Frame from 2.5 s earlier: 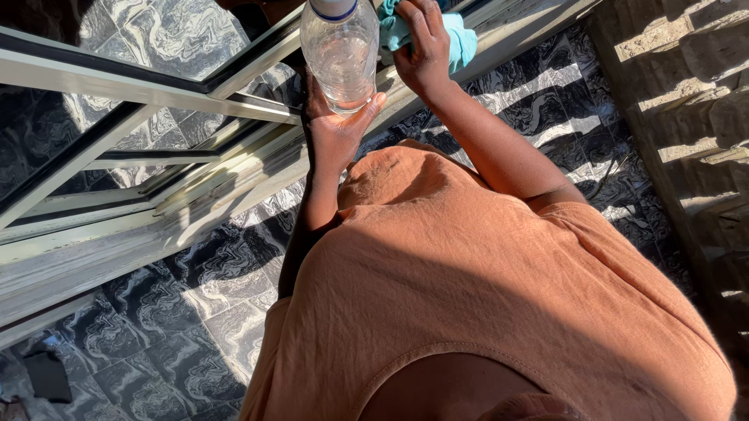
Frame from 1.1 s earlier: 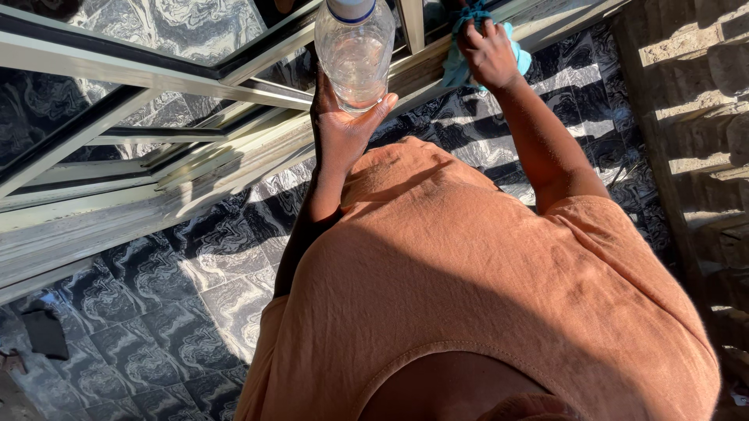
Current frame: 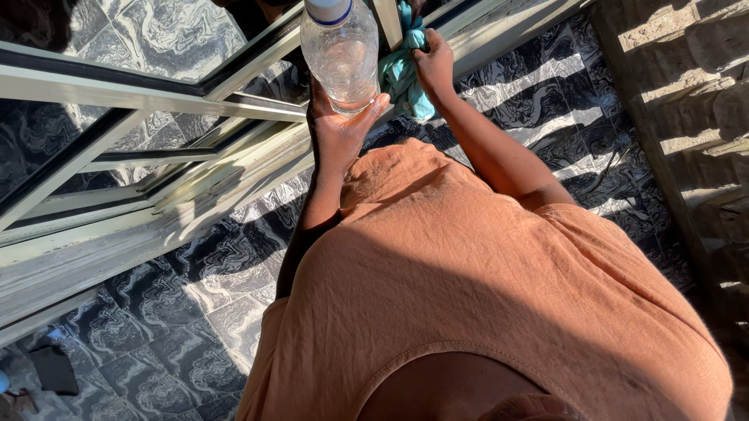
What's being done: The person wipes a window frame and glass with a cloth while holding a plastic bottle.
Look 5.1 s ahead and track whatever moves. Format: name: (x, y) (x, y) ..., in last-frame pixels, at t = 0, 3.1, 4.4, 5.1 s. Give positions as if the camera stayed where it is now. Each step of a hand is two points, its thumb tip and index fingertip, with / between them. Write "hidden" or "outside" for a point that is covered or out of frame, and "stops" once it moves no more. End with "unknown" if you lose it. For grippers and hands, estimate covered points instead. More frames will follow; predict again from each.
clear plastic bottle: (341, 54) (366, 52) (352, 56) (351, 55)
teal cloth: (406, 68) hidden hidden (455, 50)
left hand: (385, 99)/(347, 65) (404, 102)/(367, 66) (397, 101)/(358, 69) (395, 101)/(356, 68)

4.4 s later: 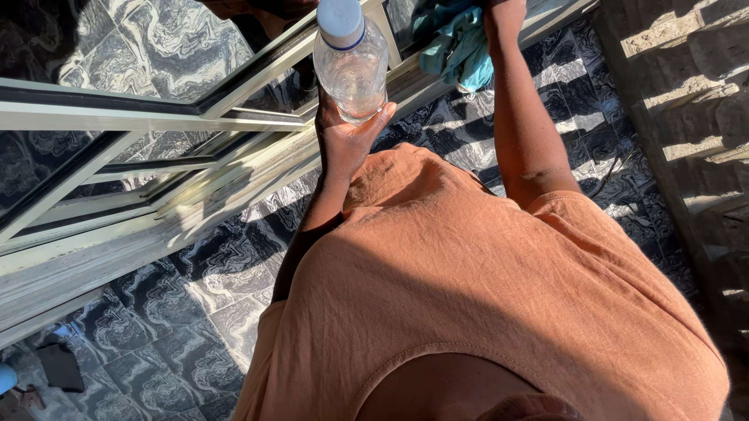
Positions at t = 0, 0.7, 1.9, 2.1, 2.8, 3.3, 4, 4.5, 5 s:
clear plastic bottle: (350, 63) (348, 62) (354, 71) (355, 72) (370, 69) (389, 61) (371, 57) (363, 61) (362, 59)
teal cloth: hidden (452, 56) (473, 55) (470, 60) (469, 66) (474, 66) (468, 74) (463, 77) (460, 78)
left hand: (394, 107)/(356, 75) (392, 106)/(354, 74) (397, 115)/(352, 79) (398, 116)/(351, 79) (398, 117)/(347, 78) (378, 114)/(339, 65) (338, 112)/(311, 54) (297, 109)/(300, 45) (300, 105)/(298, 44)

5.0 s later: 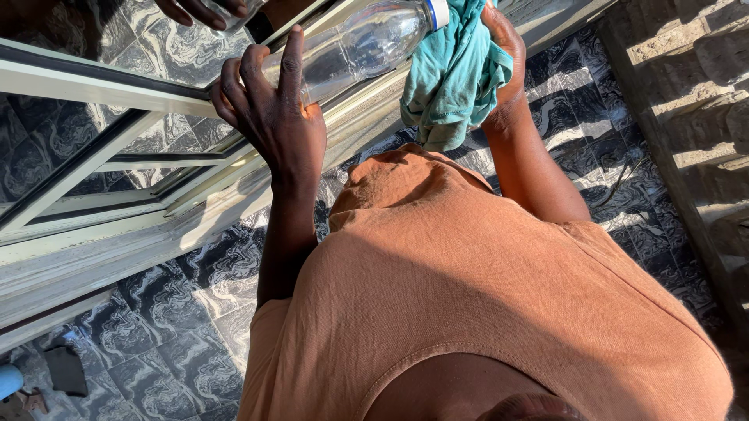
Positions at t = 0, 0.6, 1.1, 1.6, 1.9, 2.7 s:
clear plastic bottle: (357, 50) (389, 41) outside outside outside outside
teal cloth: (454, 72) (460, 69) (507, 16) outside outside outside
left hand: (297, 96)/(293, 31) (374, 105)/(337, 39) (431, 76)/(394, 2) outside outside outside
right hand: (489, 9)/(462, 2) (496, 6)/outside outside outside outside outside

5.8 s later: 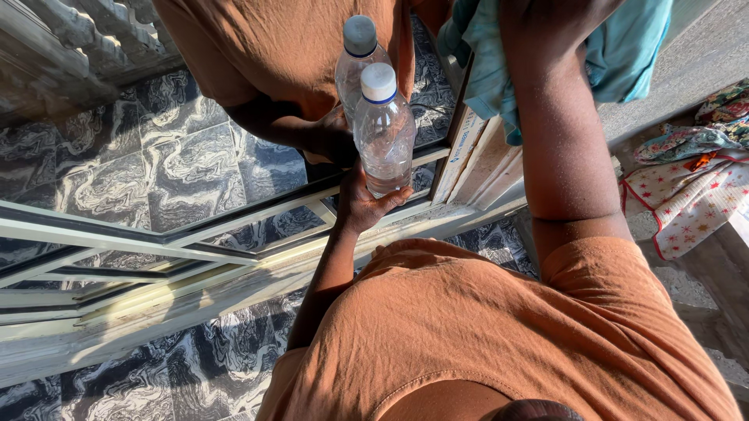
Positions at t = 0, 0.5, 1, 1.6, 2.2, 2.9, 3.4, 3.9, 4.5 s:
teal cloth: hidden hidden (566, 76) (519, 113) (517, 119) (520, 122) stops

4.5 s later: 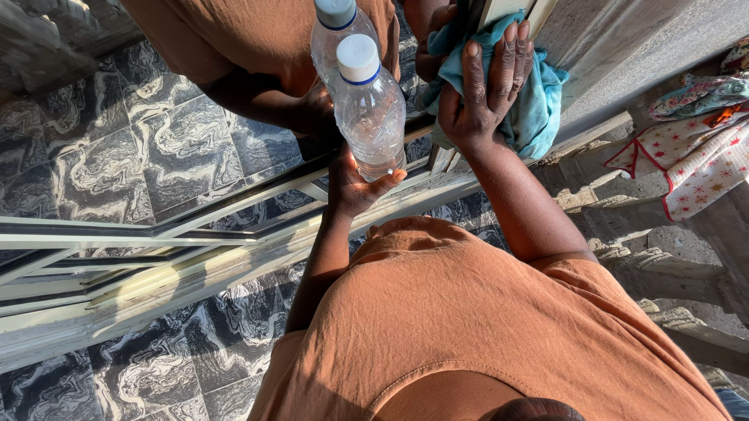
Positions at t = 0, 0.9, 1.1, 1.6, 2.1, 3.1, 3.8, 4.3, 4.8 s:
clear plastic bottle: (369, 111) (368, 110) (369, 109) (376, 104) (397, 99) (418, 92) (424, 90) (381, 100) (304, 116)
teal cloth: (514, 89) (500, 107) (498, 108) (496, 103) (562, 68) (489, 100) (476, 93) (467, 87) (452, 114)
left hand: (403, 177)/(378, 132) (403, 176)/(376, 128) (403, 176)/(375, 128) (404, 175)/(379, 123) (417, 172)/(391, 115) (433, 163)/(410, 108) (440, 163)/(409, 106) (404, 167)/(375, 119) (355, 169)/(310, 129)
right hand: (462, 72)/(473, 50) (452, 96)/(459, 76) (450, 99)/(457, 79) (476, 90)/(462, 63) (501, 54)/(497, 20) (505, 50)/(503, 26) unknown

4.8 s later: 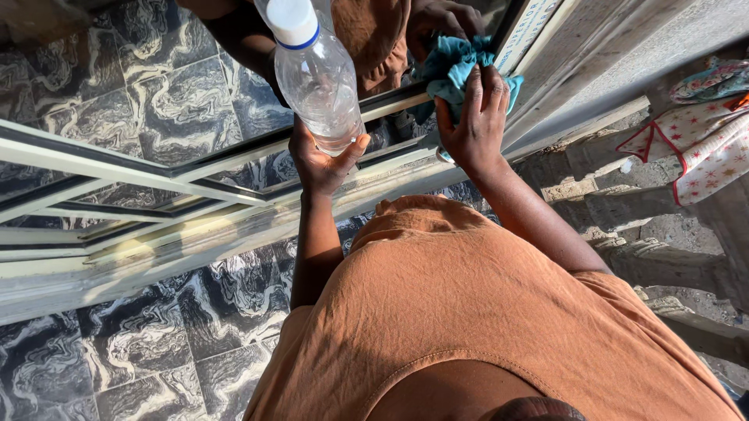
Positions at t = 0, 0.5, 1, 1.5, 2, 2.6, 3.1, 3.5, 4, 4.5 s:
clear plastic bottle: (316, 80) (307, 86) (307, 89) (305, 92) (302, 93) stops
teal cloth: (470, 89) (475, 96) (409, 109) (438, 112) (459, 111) (457, 113) (456, 114) (458, 115) (472, 118) (496, 110)
left hand: (367, 140)/(322, 95) (359, 141)/(318, 100) (359, 141)/(318, 101) (357, 142)/(317, 102) (355, 143)/(314, 103) (353, 146)/(312, 107) (351, 148)/(308, 108) (351, 149)/(309, 109) (347, 146)/(306, 106) (348, 142)/(305, 102)
right hand: (441, 100)/(473, 66) (451, 112)/(455, 87) (389, 141)/(379, 116) (435, 122)/(432, 97) (474, 113)/(473, 87) (469, 113)/(469, 90) (468, 113)/(468, 92) (469, 113)/(470, 92) (508, 103)/(510, 86) (539, 89)/(530, 77)

